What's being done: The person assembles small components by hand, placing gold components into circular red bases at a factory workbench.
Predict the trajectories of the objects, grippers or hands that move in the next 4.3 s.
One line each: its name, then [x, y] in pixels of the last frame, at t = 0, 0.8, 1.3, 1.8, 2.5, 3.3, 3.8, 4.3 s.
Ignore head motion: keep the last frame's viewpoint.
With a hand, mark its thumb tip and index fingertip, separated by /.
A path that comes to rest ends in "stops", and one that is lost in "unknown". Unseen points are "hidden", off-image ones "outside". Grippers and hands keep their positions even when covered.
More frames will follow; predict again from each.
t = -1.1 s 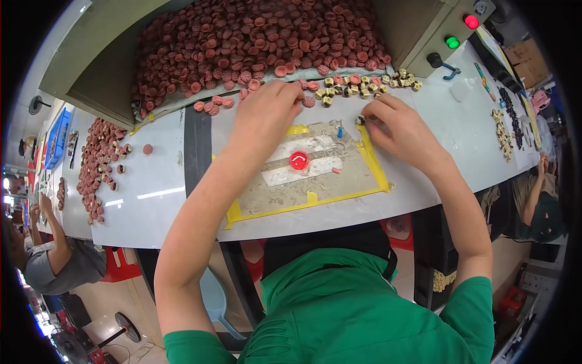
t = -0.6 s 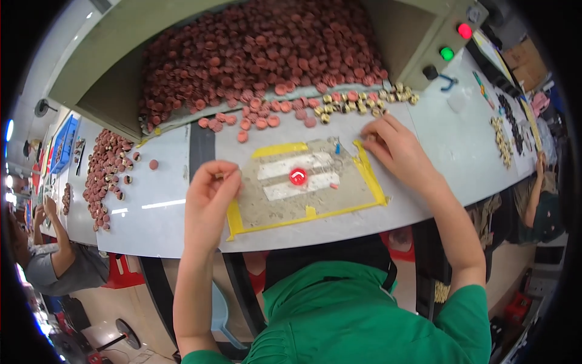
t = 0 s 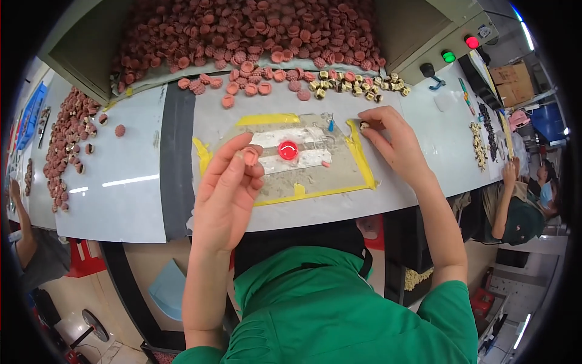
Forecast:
round red base: [250, 157] [246, 160] [254, 159] [264, 159] [266, 159] [299, 182] [297, 185] [303, 188]
small gold and dark component: [364, 126] [292, 154] [284, 151] [274, 161] [271, 161] [294, 182] [290, 185] [297, 189]
left hand: [238, 161]/[251, 135] [231, 168]/[243, 142] [240, 166]/[249, 141] [263, 172]/[265, 151] [259, 171]/[262, 150] [292, 177]/[291, 148] [284, 181]/[291, 149] [292, 185]/[297, 151]
right hand: [371, 133]/[364, 121] [302, 159]/[302, 148] [296, 157]/[294, 148] [283, 166]/[278, 153] [275, 173]/[278, 153] [294, 198]/[286, 175] [306, 185]/[292, 179] [315, 186]/[299, 181]

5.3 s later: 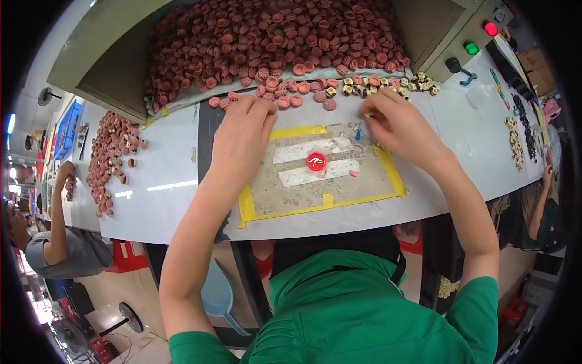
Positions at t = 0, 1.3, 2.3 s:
round red base: hidden [276, 173] [295, 173]
small gold and dark component: [367, 115] [309, 167] [303, 174]
left hand: [274, 119]/[271, 109] [266, 180]/[274, 157] [290, 182]/[297, 164]
right hand: [377, 121]/[370, 114] [323, 165]/[320, 157] [314, 178]/[305, 168]

